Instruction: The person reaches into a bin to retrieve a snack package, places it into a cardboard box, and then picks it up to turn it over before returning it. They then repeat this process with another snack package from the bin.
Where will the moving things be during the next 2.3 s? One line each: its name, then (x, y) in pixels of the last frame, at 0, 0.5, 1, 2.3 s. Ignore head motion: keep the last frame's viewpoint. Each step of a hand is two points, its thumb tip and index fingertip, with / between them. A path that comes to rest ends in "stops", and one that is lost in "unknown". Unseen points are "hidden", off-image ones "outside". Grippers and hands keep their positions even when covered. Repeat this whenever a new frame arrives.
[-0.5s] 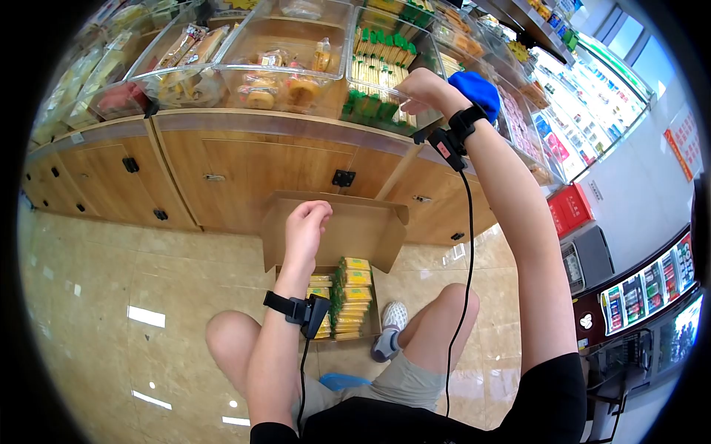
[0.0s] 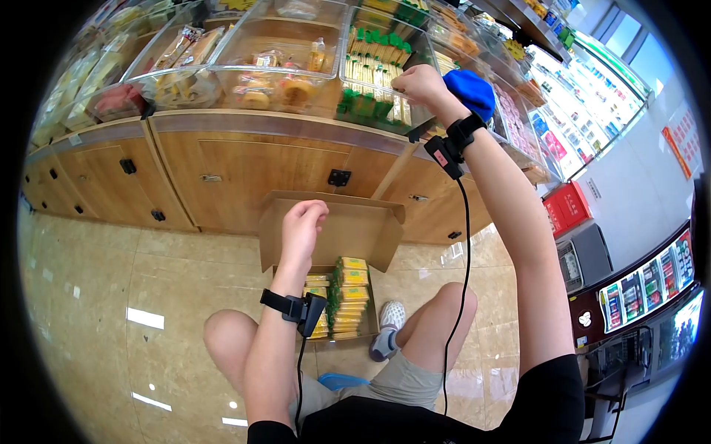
open cardboard box of yellow snack packs: (331, 261) (331, 261) (331, 261) (360, 257)
left hand: (321, 205)/(324, 205) (322, 207)/(326, 205) (326, 210)/(329, 211) (306, 238)/(306, 241)
right hand: (394, 83)/(402, 88) (429, 66)/(428, 82) (436, 118)/(439, 133) (400, 206)/(404, 218)

